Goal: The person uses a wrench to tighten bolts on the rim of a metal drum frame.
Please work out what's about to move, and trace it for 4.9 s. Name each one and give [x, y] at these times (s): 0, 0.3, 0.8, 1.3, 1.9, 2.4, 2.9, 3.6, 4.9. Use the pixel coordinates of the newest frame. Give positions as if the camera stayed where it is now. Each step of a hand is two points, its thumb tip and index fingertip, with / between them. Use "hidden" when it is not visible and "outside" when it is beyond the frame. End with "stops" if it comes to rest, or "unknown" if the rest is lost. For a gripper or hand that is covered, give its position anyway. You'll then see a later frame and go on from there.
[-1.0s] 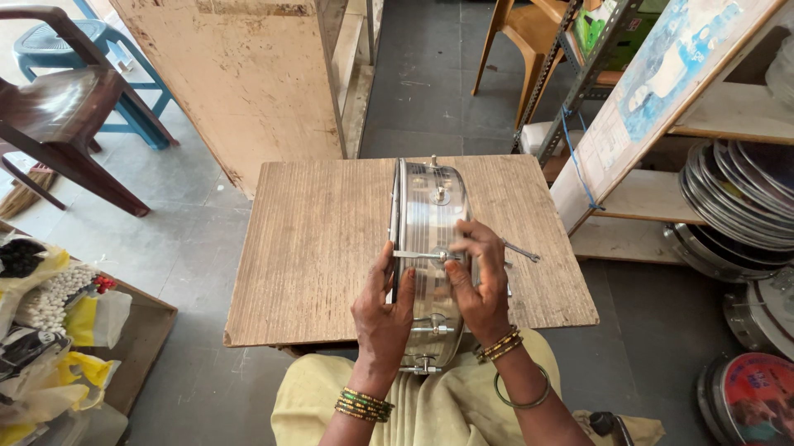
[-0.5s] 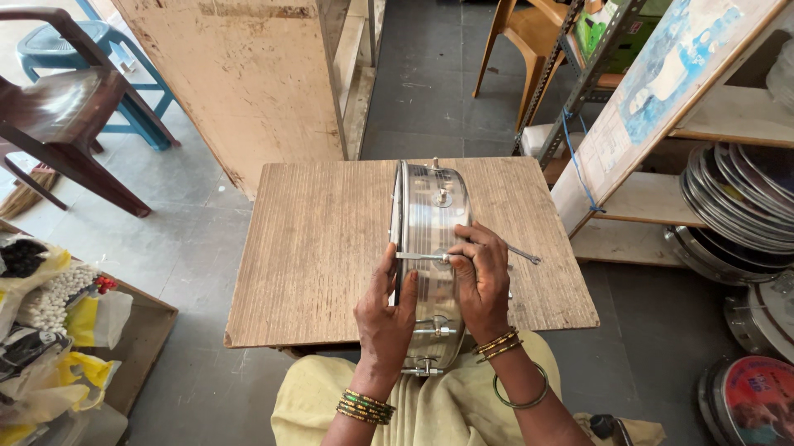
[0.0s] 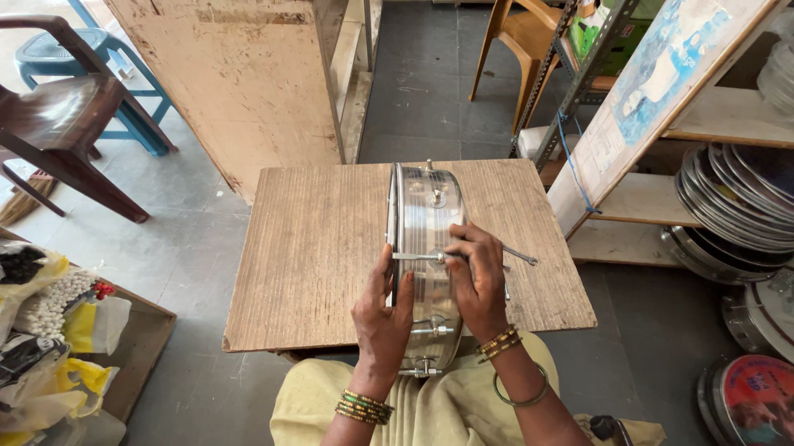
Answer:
steel drum frame: [427, 266] [428, 266] [428, 264] [426, 268] [413, 288] [401, 312] [410, 317] [408, 282] [416, 268]
metal hook bolt: [419, 256] [421, 256] [421, 254] [420, 259] [405, 309] [394, 369] stops
left hand: [409, 276]/[387, 245] [410, 275]/[388, 244] [410, 272]/[386, 241] [407, 277]/[383, 245] [395, 223]/[351, 203] [375, 271]/[364, 258] [370, 294]/[369, 285] [363, 281]/[354, 263] [386, 283]/[371, 257]
right hand: [444, 258]/[447, 250] [446, 256]/[450, 249] [445, 254]/[449, 244] [443, 259]/[444, 251] [423, 307]/[424, 296] [477, 304]/[465, 300] [444, 322]/[413, 324] [467, 289]/[460, 293] [521, 270]/[522, 258]

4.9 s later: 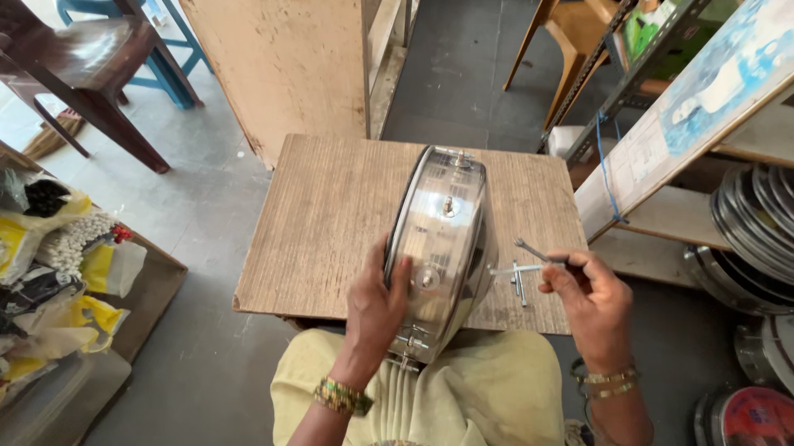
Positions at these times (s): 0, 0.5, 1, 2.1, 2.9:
metal hook bolt: [519, 269] [453, 284] [428, 272] [414, 271] [431, 268]
right hand: [549, 269]/[551, 257] [470, 289]/[471, 267] [439, 282]/[433, 259] [435, 289]/[448, 266] [456, 285]/[470, 271]

